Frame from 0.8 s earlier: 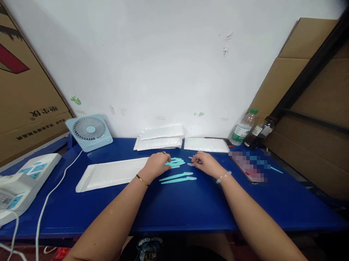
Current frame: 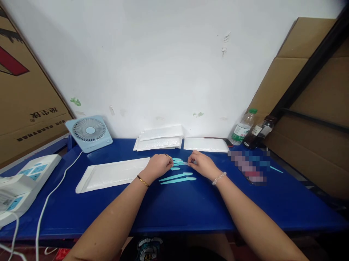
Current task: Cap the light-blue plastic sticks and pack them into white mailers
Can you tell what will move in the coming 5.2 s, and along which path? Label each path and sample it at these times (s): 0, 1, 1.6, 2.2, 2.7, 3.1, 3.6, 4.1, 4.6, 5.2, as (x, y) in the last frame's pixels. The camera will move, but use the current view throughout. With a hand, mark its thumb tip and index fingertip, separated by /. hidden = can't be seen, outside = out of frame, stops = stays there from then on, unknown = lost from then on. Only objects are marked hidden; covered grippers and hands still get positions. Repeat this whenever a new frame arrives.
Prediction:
left hand: (170, 164)/(169, 168) (172, 163)/(172, 166) (174, 161)/(174, 163) (174, 162)/(174, 163) (174, 162)/(174, 164) (178, 168)/(177, 170) (170, 164)/(169, 165) (168, 161)/(168, 164) (175, 166)/(174, 167) (169, 161)/(168, 163)
right hand: (190, 164)/(190, 164) (194, 164)/(194, 164) (195, 155)/(195, 155) (194, 157)/(193, 155) (193, 158)/(193, 156) (191, 167)/(190, 165) (191, 162)/(190, 162) (192, 160)/(189, 162) (194, 162)/(190, 164) (194, 159)/(193, 161)

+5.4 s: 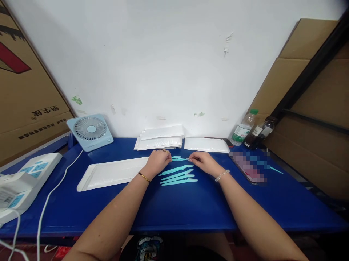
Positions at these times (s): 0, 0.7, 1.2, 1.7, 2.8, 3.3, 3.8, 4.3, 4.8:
right hand: (191, 160)/(190, 161) (196, 159)/(194, 158) (197, 156)/(195, 158) (198, 167)/(195, 168) (193, 156)/(193, 153) (188, 162)/(188, 161) (196, 158)/(197, 159) (192, 157)/(190, 157) (190, 161)/(187, 161)

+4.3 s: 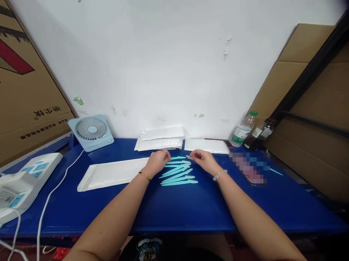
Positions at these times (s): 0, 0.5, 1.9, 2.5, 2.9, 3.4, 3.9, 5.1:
white bubble mailer: (115, 174) (115, 174) (115, 174) (116, 176) (141, 176) (154, 180) (177, 186) (180, 175)
bunch of light-blue plastic sticks: (178, 173) (178, 173) (189, 197) (242, 217) (242, 210) (270, 222) (280, 229) (217, 161)
left hand: (170, 159)/(169, 160) (175, 162)/(174, 162) (204, 205)/(195, 205) (138, 190)/(133, 172) (128, 198)/(125, 184) (149, 190)/(144, 178) (181, 224)/(199, 181) (200, 179)/(193, 146)
right hand: (192, 158)/(190, 158) (190, 162)/(187, 162) (199, 202)/(192, 165) (226, 204)/(224, 206) (224, 197)/(221, 193) (245, 204)/(243, 206) (270, 203)/(266, 217) (198, 158)/(196, 136)

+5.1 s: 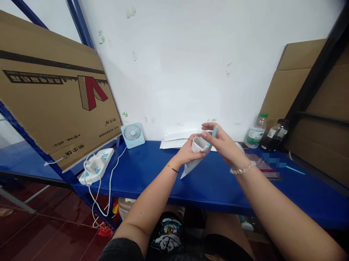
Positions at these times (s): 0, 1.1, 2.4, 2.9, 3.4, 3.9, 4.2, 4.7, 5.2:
white bubble mailer: (195, 156) (186, 131) stops
white bubble mailer: (236, 147) (236, 147) (208, 165) (205, 164) (203, 149) (186, 149) (189, 143) (184, 145) (164, 134)
left hand: (207, 154)/(203, 136) (175, 145)/(182, 146) (197, 173)/(197, 160) (180, 146)/(179, 151) (181, 127)/(180, 132) (182, 138)/(184, 135) (189, 133)/(185, 129) (185, 134)/(182, 131) (171, 129)/(165, 121)
right hand: (202, 135)/(203, 126) (202, 126)/(201, 130) (229, 172)/(217, 163) (227, 160)/(224, 157) (212, 156)/(210, 154) (206, 158)/(203, 157) (201, 170)/(204, 154) (194, 176)/(196, 157) (196, 170)/(195, 161)

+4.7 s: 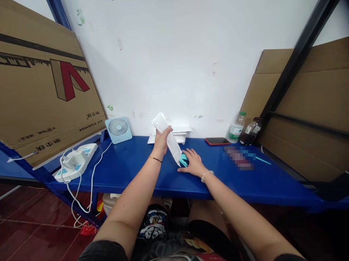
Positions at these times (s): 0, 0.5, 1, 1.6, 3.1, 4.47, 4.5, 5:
white bubble mailer: (168, 138) (149, 129) (141, 158) stops
left hand: (171, 129)/(168, 126) (157, 124)/(151, 116) (169, 153)/(167, 144) (181, 149)/(181, 150) (182, 154)/(180, 154) (182, 152)/(180, 152) (183, 151)/(181, 152) (180, 147)/(177, 151)
right hand: (179, 169)/(182, 151) (182, 163)/(181, 156) (192, 151)/(192, 148) (191, 148)/(191, 149) (191, 159)/(192, 157) (199, 161)/(199, 159) (200, 163)/(199, 160) (198, 151)/(200, 151)

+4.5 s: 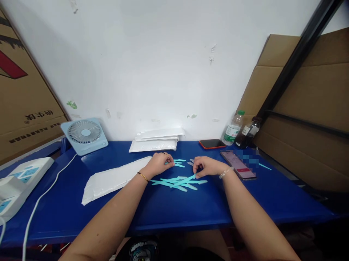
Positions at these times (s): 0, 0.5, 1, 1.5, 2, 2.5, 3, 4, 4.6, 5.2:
light-blue plastic stick: hidden hidden hidden hidden hidden hidden hidden hidden (173, 151) (178, 157)
left hand: (175, 164)/(172, 164) (171, 158)/(167, 163) (175, 172)/(173, 170) (171, 162)/(169, 161) (180, 168)/(176, 170) (169, 163)/(169, 161) (179, 168)/(172, 171) (176, 171)/(173, 172) (172, 154)/(172, 158) (173, 160)/(173, 163)
right hand: (197, 179)/(196, 174) (195, 162)/(197, 162) (183, 176)/(185, 175) (196, 165)/(198, 163) (193, 172)/(194, 172) (193, 171)/(194, 168) (188, 166)/(189, 168) (185, 170)/(186, 171) (194, 152)/(191, 150) (192, 151)/(190, 152)

